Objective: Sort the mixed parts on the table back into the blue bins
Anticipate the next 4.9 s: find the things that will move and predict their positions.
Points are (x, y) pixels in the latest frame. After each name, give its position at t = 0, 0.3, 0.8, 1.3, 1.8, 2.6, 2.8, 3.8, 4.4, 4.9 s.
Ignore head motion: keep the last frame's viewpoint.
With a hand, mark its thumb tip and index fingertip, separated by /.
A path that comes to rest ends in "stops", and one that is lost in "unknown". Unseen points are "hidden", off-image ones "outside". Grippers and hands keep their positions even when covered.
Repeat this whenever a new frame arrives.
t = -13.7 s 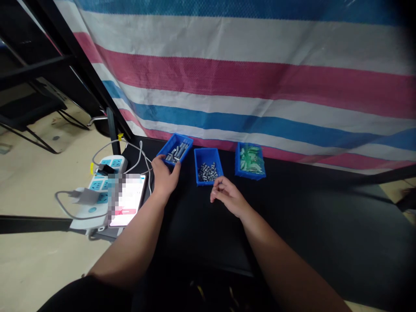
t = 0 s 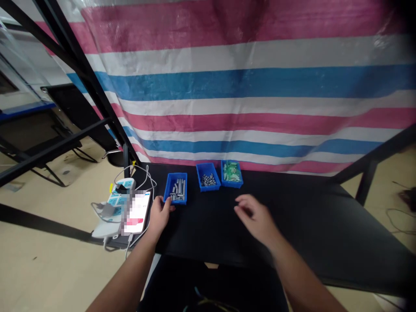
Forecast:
blue plastic bin: (176, 188) (176, 188) (185, 194) (182, 198) (187, 196) (193, 200) (191, 199) (175, 176) (186, 173) (192, 167)
bunch of gray metal cylinders: (177, 190) (178, 190) (185, 197) (181, 202) hidden hidden hidden (189, 210) (194, 209) (194, 209)
left hand: (171, 197)/(166, 201) (170, 198)/(165, 201) (173, 204)/(171, 204) (182, 210)/(173, 205) (186, 215)/(180, 202) (188, 222)/(182, 199) (186, 219)/(180, 199) (173, 180)/(162, 178) (197, 181)/(187, 165) (210, 182)/(207, 175)

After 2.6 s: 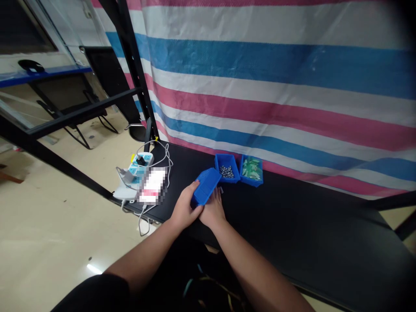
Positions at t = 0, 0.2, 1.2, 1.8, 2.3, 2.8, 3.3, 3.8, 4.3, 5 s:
blue plastic bin: (206, 186) (205, 185) (191, 160) (203, 159) (210, 155) (212, 155) (210, 158) stops
left hand: (200, 205)/(199, 183) (199, 202)/(197, 182) (191, 163)/(180, 159) (215, 169)/(207, 151) (228, 173)/(225, 165) (226, 171)/(225, 161) (193, 215)/(201, 195) unknown
right hand: (195, 203)/(199, 183) (196, 204)/(200, 186) (197, 207)/(204, 188) (238, 214)/(245, 205) (248, 187)/(254, 177) (255, 191)/(265, 181) (318, 265)/(316, 249) unknown

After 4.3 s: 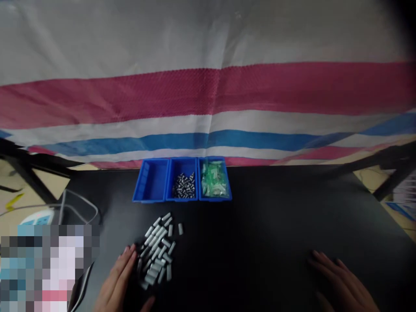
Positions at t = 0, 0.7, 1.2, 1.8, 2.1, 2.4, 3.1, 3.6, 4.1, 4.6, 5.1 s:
blue plastic bin: (183, 179) (183, 179) (183, 179) (183, 179) (183, 179) (183, 179) (183, 179) (184, 181) (204, 184) (203, 192) (205, 192)
bunch of gray metal cylinders: (157, 250) (157, 250) (157, 250) (157, 250) (157, 250) (157, 250) (157, 250) (169, 248) (189, 246) (185, 260) (185, 260)
bunch of small shiny screws: (184, 185) (184, 185) (184, 185) (184, 185) (184, 185) (184, 185) (184, 185) (183, 186) (204, 192) (202, 200) (202, 199)

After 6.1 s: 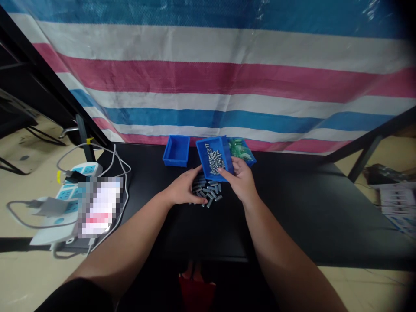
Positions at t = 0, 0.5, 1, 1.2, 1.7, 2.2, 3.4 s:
blue plastic bin: (215, 159) (209, 160) (206, 162) (206, 165) (207, 158) (204, 152) (210, 151)
bunch of small shiny screws: (215, 161) (207, 173) (204, 186) stops
left hand: (206, 203)/(207, 163) (208, 201)/(207, 171) (208, 201)/(209, 173) (208, 202)/(210, 175) (208, 201)/(209, 172) (205, 188)/(206, 169) (182, 159)/(176, 159)
right hand: (218, 168)/(225, 159) (213, 174)/(221, 161) (211, 181)/(220, 162) (213, 180)/(220, 162) (226, 162)/(234, 159) (219, 167)/(213, 158) (213, 165)/(207, 160)

